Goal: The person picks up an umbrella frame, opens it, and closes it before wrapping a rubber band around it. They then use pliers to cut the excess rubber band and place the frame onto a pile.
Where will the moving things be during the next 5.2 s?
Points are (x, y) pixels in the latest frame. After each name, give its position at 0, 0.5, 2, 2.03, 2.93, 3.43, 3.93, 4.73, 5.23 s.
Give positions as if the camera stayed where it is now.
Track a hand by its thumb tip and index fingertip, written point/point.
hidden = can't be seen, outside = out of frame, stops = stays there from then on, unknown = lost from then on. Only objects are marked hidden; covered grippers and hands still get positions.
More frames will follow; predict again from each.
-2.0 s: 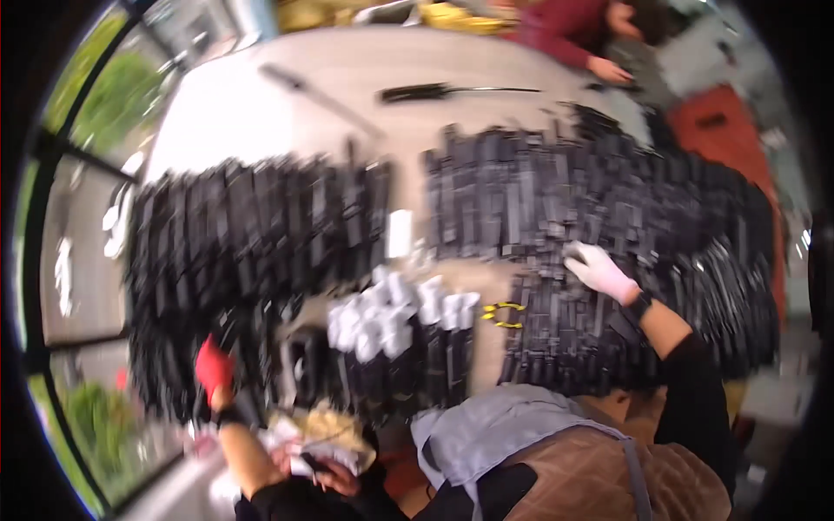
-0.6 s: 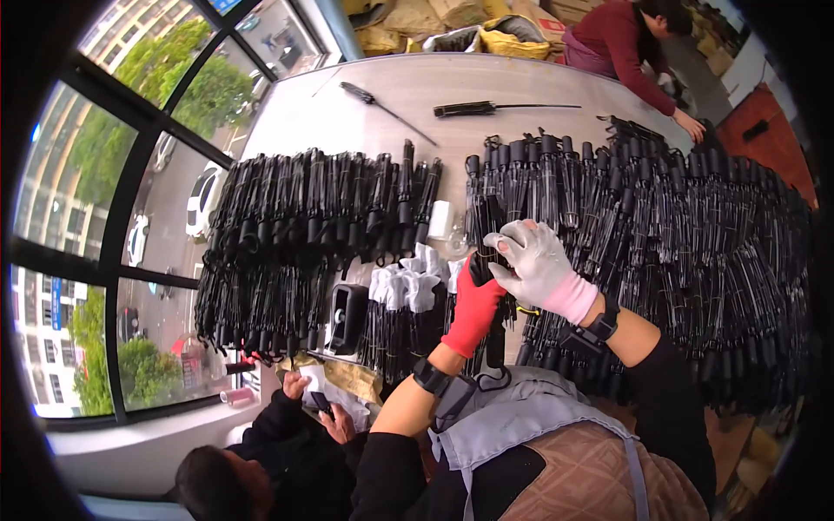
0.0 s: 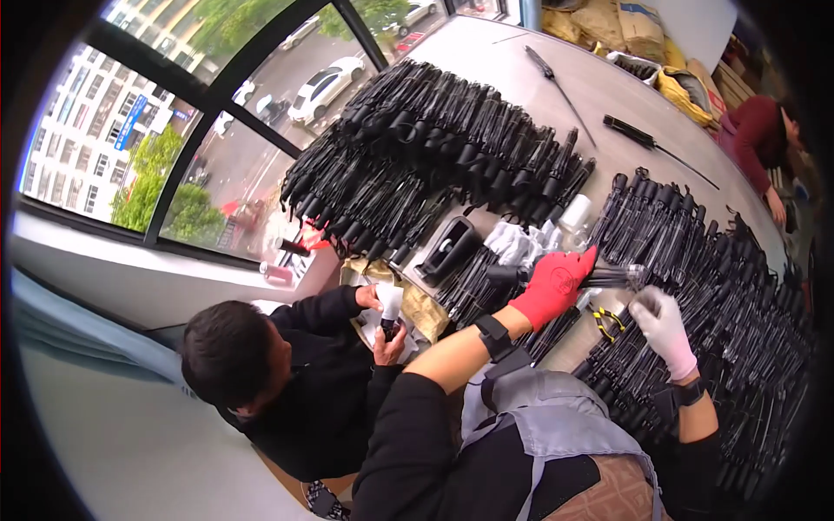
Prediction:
black folding umbrella frame: (568, 276) (618, 242) (610, 25) (628, 37) (660, 194) (625, 61) (620, 160) (623, 243) (625, 288)
left hand: (580, 287)/(588, 254) (636, 226)/(650, 218) (684, 223)/(677, 220) (669, 214)/(662, 208) (700, 193)/(695, 193) (679, 213)/(673, 216) (490, 76)/(537, 75) (651, 248)/(655, 229) (618, 314)/(623, 288)
right hand: (639, 308)/(634, 310) (640, 309)/(618, 302) (661, 251)/(648, 239) (664, 258)/(651, 248) (670, 281)/(654, 268) (648, 256)/(640, 248) (664, 380)/(644, 371) (681, 292)/(670, 275) (650, 288)/(656, 239)

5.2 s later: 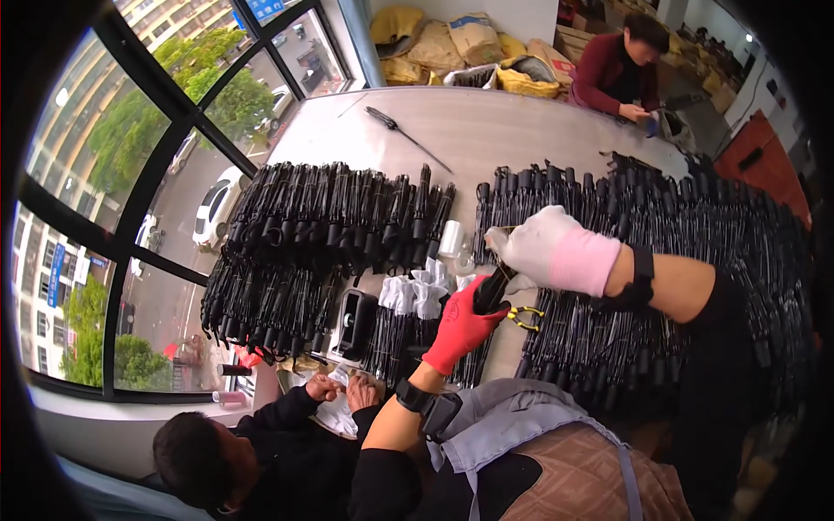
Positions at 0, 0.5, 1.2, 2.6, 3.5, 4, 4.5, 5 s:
black folding umbrella frame: (495, 284) (489, 309) (491, 313) (468, 311) (468, 346) (475, 357) (478, 360) (464, 360)
yellow-handled pliers: (519, 315) (519, 315) (519, 315) (519, 315) (537, 279) (533, 281) (536, 287) (511, 286)
thin tan rubber band: (499, 238) (499, 263) (498, 283) (471, 311) (470, 352) (481, 358) (484, 360) hidden
left hand: (506, 308)/(500, 284) (510, 324)/(503, 300) (515, 328)/(508, 304) (486, 317)/(480, 298) (488, 361)/(482, 334) (497, 369)/(491, 343) (498, 369)/(489, 339) (484, 359)/(473, 337)
right hand: (513, 273)/(497, 229) (522, 268)/(520, 252) (545, 280)/(545, 287) (488, 258)/(473, 264) (557, 281)/(544, 271) (550, 277)/(535, 267) (551, 284)/(540, 275) (523, 284)/(519, 278)

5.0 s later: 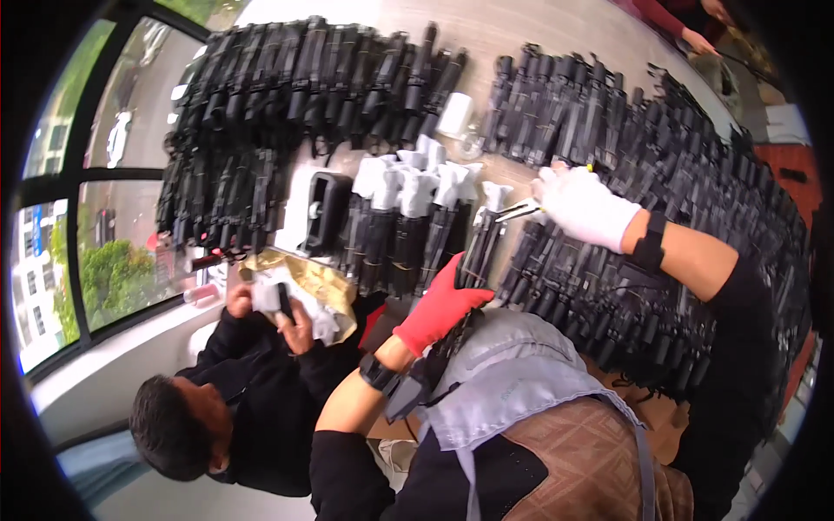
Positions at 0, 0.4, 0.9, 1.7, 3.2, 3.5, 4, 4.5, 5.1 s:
black folding umbrella frame: (467, 289) (270, 191) (294, 170) (294, 170) hidden hidden hidden hidden hidden
black folding umbrella frame: hidden hidden hidden (537, 259) (551, 207) (557, 219) (483, 256) (589, 161) (498, 82)
yellow-handled pliers: (542, 202) (559, 244) (542, 251) (581, 281) (533, 232) stops
thin tan rubber band: hidden hidden hidden hidden (554, 193) (559, 236) (561, 288) hidden hidden
left hand: (491, 290)/(480, 254) (289, 202)/(276, 193) (410, 208)/(412, 185) (544, 249)/(533, 229) (574, 211)/(574, 177) (559, 247)/(567, 183) (482, 269)/(505, 235) (582, 180)/(592, 167) (550, 98)/(559, 99)
right hand: (557, 202)/(555, 193) (556, 254)/(556, 253) (530, 259)/(530, 259) (567, 288)/(570, 281) (588, 272)/(570, 279) (560, 243)/(570, 230) (573, 298)/(568, 305) (608, 278)/(592, 266) (545, 224)/(533, 215)

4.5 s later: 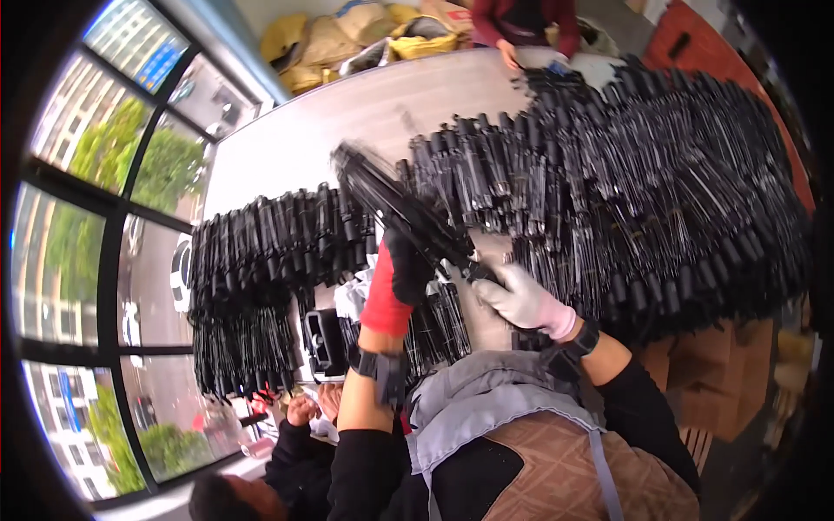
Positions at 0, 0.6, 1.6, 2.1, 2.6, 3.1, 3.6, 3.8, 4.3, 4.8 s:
black folding umbrella frame: (410, 219) (333, 216) (271, 243) (338, 178) (327, 153) (225, 86) (291, 127) (280, 198) (355, 186) (392, 250)
left hand: (410, 233)/(424, 219) (354, 208)/(366, 202) (324, 172)/(342, 155) (285, 140)/(331, 135) (275, 195)/(335, 138) (347, 171)/(358, 164) (249, 249)/(237, 228) (162, 226)/(204, 167) (335, 162)/(353, 145) (419, 250)/(410, 233)
right hand: (473, 277)/(470, 277) (410, 273)/(411, 272) (476, 244)/(464, 235) (431, 227)/(423, 220) (392, 211)/(390, 224) (385, 208)/(377, 224) (481, 228)/(472, 238) (532, 270)/(515, 281) (450, 240)/(437, 218) (432, 198)/(413, 165)

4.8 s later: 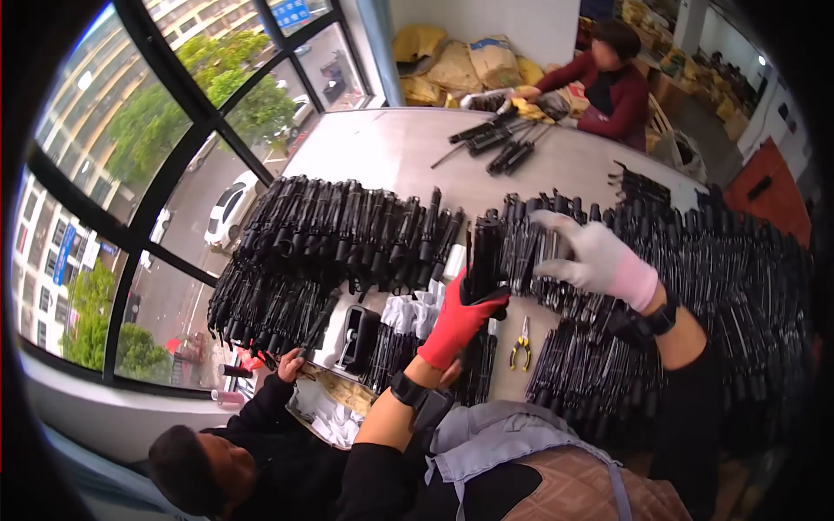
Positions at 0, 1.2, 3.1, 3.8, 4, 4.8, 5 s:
black folding umbrella frame: (480, 284) (437, 377) (453, 359) (448, 361) (435, 343) (317, 323) (327, 313)
yellow-handled pliers: (523, 344) (538, 358) (508, 398) (495, 395) (514, 367) (525, 349) (525, 349)
thin tan rubber band: hidden hidden (445, 335) (441, 340) (424, 318) hidden hidden
left hand: (504, 294)/(499, 276) (448, 361)/(454, 357) (469, 345)/(467, 335) (469, 348)/(458, 344) (436, 329)/(428, 327) (327, 335)/(309, 322) (324, 315)/(311, 309)
right hand: (544, 257)/(537, 223) (529, 358)/(528, 361) (514, 408)/(516, 391) (513, 413)/(515, 397) (515, 383)/(513, 383) (608, 267)/(622, 259) (625, 240)/(637, 235)

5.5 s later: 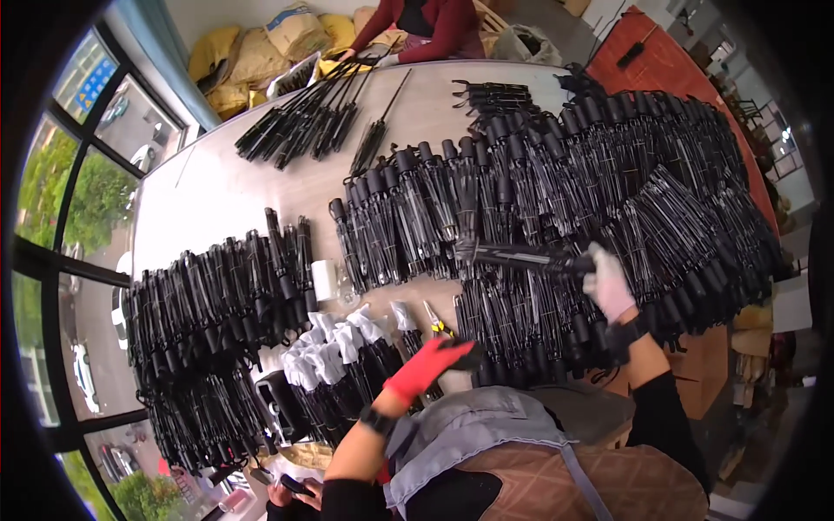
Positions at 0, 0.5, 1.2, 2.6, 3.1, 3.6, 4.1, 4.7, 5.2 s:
black folding umbrella frame: (532, 259) (415, 339) (376, 374) (250, 301) (74, 249) (207, 272) (304, 259) (162, 205) (262, 228)
left hand: (462, 351)/(470, 344) (424, 311)/(416, 294) (402, 358)/(386, 337) (271, 302)/(284, 284) (255, 303)/(267, 288) (114, 385)/(121, 313) (262, 267)/(281, 255) (316, 285)/(327, 276) (159, 380)/(165, 329)
right hand: (595, 243)/(588, 257) (483, 315)/(481, 301) (438, 348)/(444, 344) (344, 358)/(338, 350) (292, 343)/(274, 324) (473, 348)/(460, 338) (420, 283)/(400, 273) (379, 294)/(362, 282) (480, 337)/(469, 338)

